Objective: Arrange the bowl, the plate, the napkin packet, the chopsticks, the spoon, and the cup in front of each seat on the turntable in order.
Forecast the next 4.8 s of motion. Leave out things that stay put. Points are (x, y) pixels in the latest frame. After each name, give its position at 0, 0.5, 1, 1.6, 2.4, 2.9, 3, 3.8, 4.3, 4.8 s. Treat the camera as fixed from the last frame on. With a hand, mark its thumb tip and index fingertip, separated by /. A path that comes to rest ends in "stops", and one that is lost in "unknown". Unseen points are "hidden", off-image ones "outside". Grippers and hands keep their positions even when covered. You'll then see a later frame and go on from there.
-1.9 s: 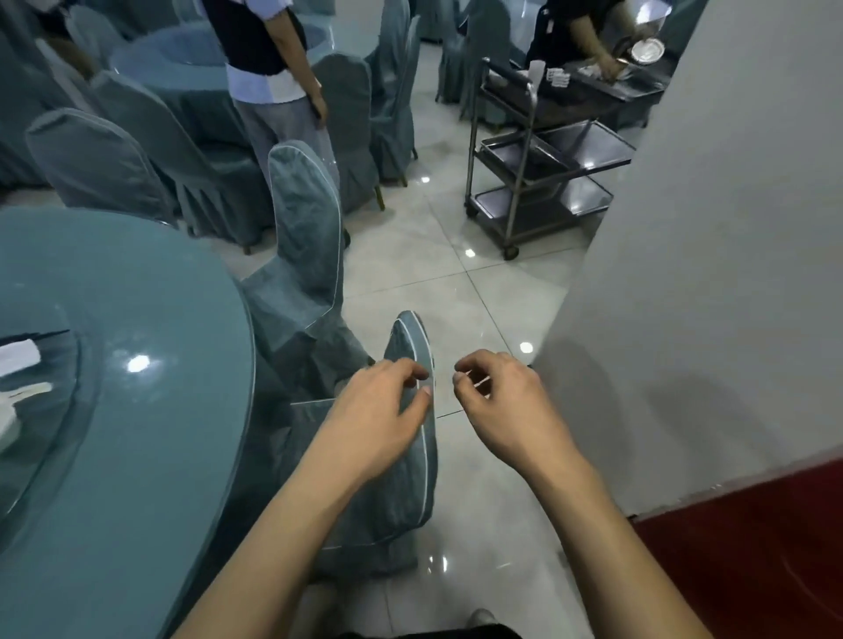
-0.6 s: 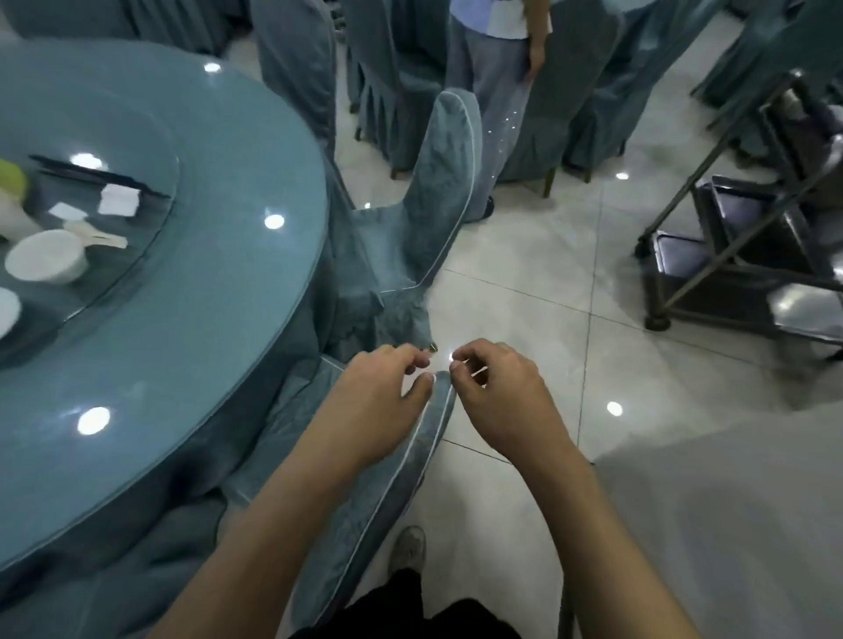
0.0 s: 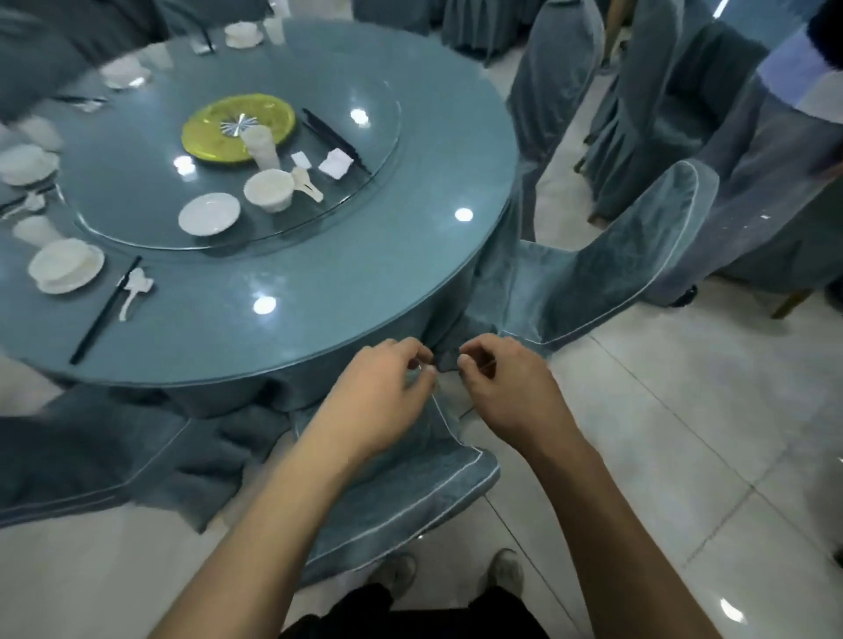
left hand: (432, 366)/(431, 355) (499, 355)/(487, 348) (503, 292)/(492, 294) (447, 239)/(436, 242) (441, 179)/(427, 188) (381, 155)/(372, 165) (364, 154)/(356, 165) (281, 188)/(282, 194) (242, 201)/(244, 208) (211, 217)/(213, 227)
right hand: (463, 353)/(462, 354) (516, 331)/(511, 335) (511, 280)/(507, 284) (457, 222)/(454, 227) (440, 171)/(436, 177) (388, 148)/(386, 156) (373, 146)/(371, 154) (310, 161)/(312, 168) (287, 168)/(294, 172) (286, 175)/(297, 176)

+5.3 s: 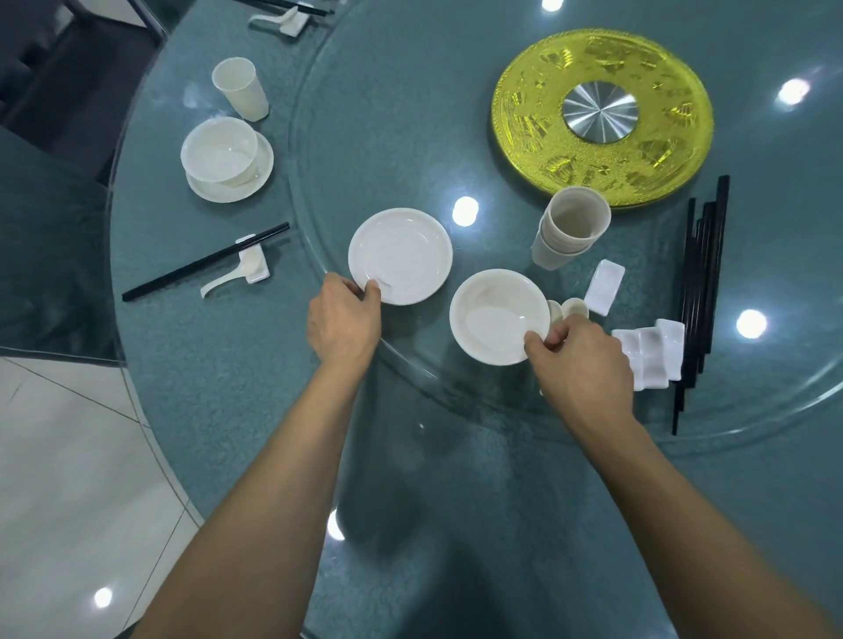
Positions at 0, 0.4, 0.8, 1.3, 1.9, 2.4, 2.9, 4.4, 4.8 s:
small white plate: (400, 256) (401, 259) (396, 262) (385, 268) (379, 313) (395, 358) (378, 386) (386, 464) (381, 460)
white bowl: (499, 316) (498, 317) (501, 318) (501, 314) (440, 305) (383, 343) (363, 375) (379, 458) (376, 455)
left hand: (367, 281)/(355, 294) (357, 287)/(360, 299) (346, 280)/(349, 292) (338, 283)/(341, 293) (342, 319)/(348, 329) (327, 364)/(339, 368) (305, 405)/(317, 406) (318, 460)/(327, 473) (318, 461)/(328, 468)
right hand: (533, 332)/(546, 349) (537, 334)/(542, 356) (547, 326)/(556, 341) (551, 325)/(549, 349) (485, 310)/(477, 338) (431, 338)/(429, 368) (440, 373)/(438, 369) (442, 457)/(438, 456) (440, 454)/(432, 451)

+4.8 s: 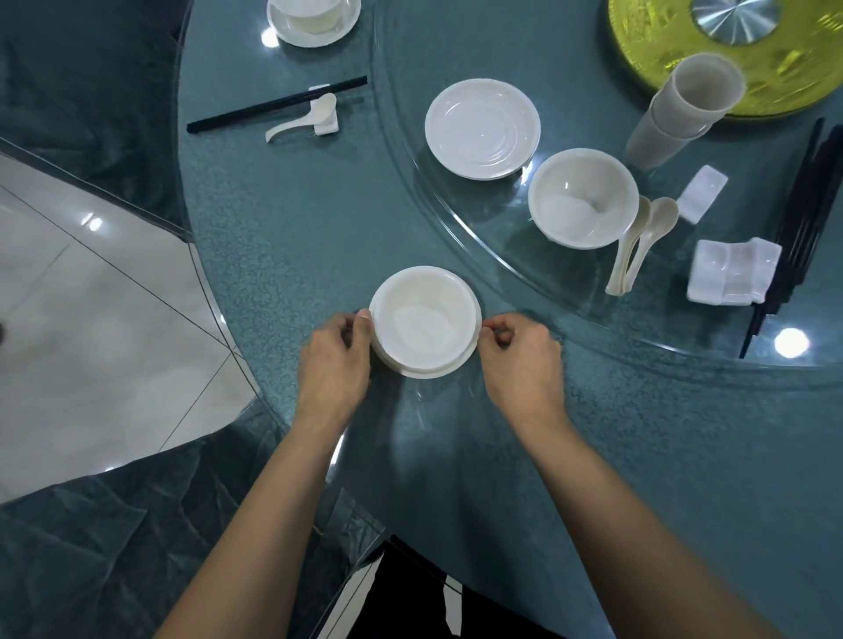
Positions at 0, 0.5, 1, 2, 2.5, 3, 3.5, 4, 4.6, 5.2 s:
white rectangular chopstick rest: (707, 271) (707, 271) (707, 271) (707, 271) (708, 275) (702, 284) (702, 286) (675, 305) (602, 330) (547, 377)
left hand: (368, 306)/(372, 325) (368, 304)/(374, 319) (379, 269)/(380, 275) (674, 274)/(673, 275) (679, 279)/(719, 245) (687, 275)/(710, 244) (696, 271)/(715, 240) (659, 300)/(658, 303) (594, 323)/(591, 295) (521, 371)/(523, 350)
right hand: (490, 330)/(481, 328) (489, 328)/(479, 325) (521, 304)/(514, 301) (734, 311)/(720, 313) (736, 314)/(721, 317) (724, 309)/(710, 311) (743, 300)/(734, 304) (703, 298)/(719, 294) (603, 345)/(604, 334) (568, 391)/(575, 369)

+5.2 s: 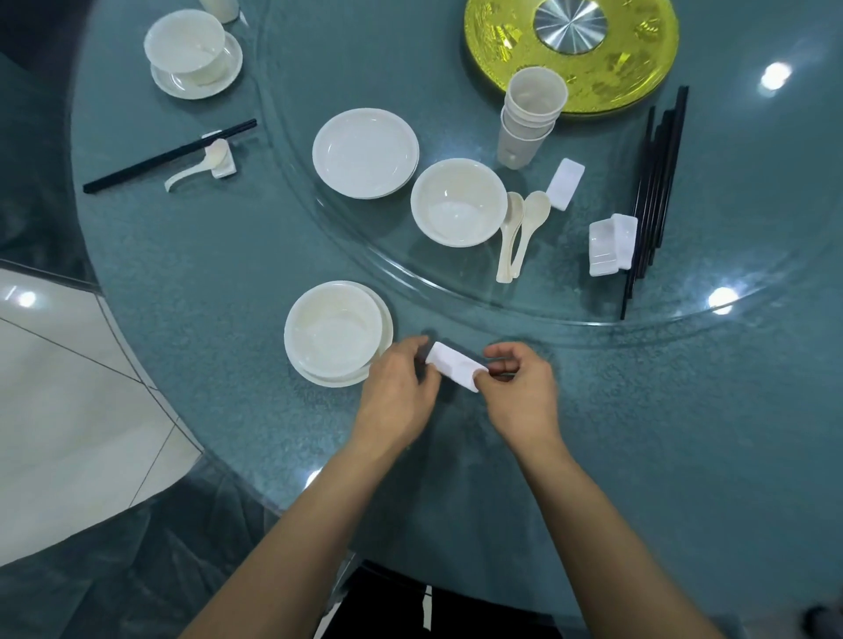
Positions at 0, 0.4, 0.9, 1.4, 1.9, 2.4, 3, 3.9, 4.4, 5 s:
white rectangular chopstick rest: (457, 366) (443, 375) (443, 380) (450, 379) stops
pair of black chopsticks: (666, 175) (666, 175) (666, 175) (666, 175) (666, 175) (666, 175) (668, 185) (668, 206) (635, 243) (571, 324)
left hand: (431, 365)/(433, 346) (423, 377)/(425, 362) (423, 379)/(422, 371) (494, 353)/(496, 341) (609, 317)/(614, 313) (624, 300)/(630, 299) (618, 296)/(625, 295) (618, 301)/(627, 301) (639, 317)/(649, 299) (629, 351)/(620, 355)
right hand: (480, 375)/(482, 354) (472, 382)/(471, 365) (473, 381)/(470, 367) (531, 356)/(530, 346) (634, 303)/(635, 300) (676, 227)/(674, 241) (661, 234)/(657, 245) (663, 261)/(661, 273) (664, 334)/(668, 336) (665, 369)/(666, 372)

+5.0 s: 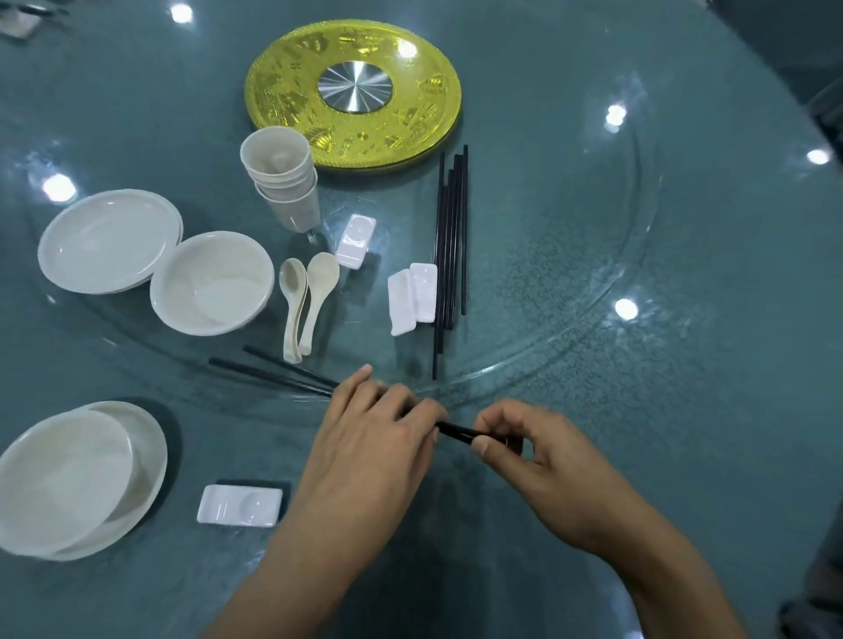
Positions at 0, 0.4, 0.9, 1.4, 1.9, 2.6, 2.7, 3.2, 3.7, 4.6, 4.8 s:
pair of black chopsticks: (369, 402) (349, 474) (336, 508) (290, 541) (231, 548) (198, 566) (199, 569) (203, 570) (200, 567) outside outside
left hand: (426, 426)/(430, 428) (407, 426)/(416, 425) (362, 447)/(385, 441) (306, 474)/(315, 468) (238, 479)/(239, 474) (173, 563)/(183, 529) (175, 570)/(187, 538) (178, 571)/(192, 534) (183, 565)/(194, 529) (246, 425)/(261, 395) (265, 401)/(272, 362)
right hand: (472, 438)/(474, 441) (444, 407)/(444, 399) (383, 416)/(377, 406) (328, 464)/(330, 467) (240, 559)/(228, 569) (199, 568)/(197, 583) (200, 567)/(200, 577) (195, 565)/(206, 572) (207, 554)/(214, 562) (296, 378)/(302, 386) (289, 353)/(301, 360)

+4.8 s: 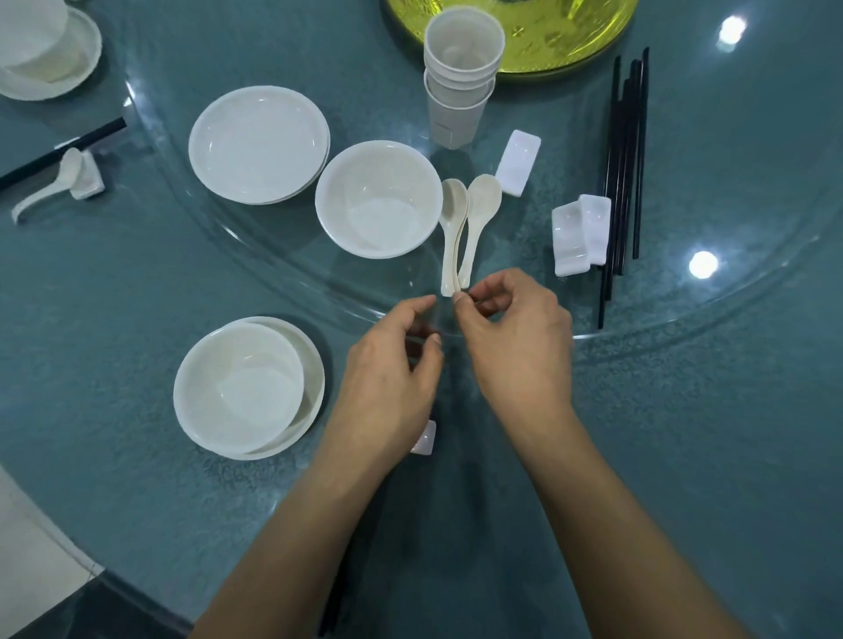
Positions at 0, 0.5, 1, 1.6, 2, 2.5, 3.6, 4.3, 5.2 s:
white soup spoon: (450, 231) (450, 231) (452, 216) (474, 271) (446, 332) (424, 420) (407, 473) stops
left hand: (434, 333)/(436, 293) (430, 312)/(440, 271) (436, 310)/(437, 266) (436, 340)/(456, 328) (427, 405)/(445, 378) (406, 493)/(422, 469) (390, 537)/(397, 506) (408, 477)/(418, 448) (463, 218)/(480, 199)
right hand: (460, 285)/(470, 293) (448, 276)/(452, 281) (457, 276)/(453, 282) (455, 335)/(462, 340) (442, 399)/(444, 398) (417, 482)/(427, 479) (411, 516)/(417, 519) (447, 438)/(456, 447) (515, 192)/(521, 204)

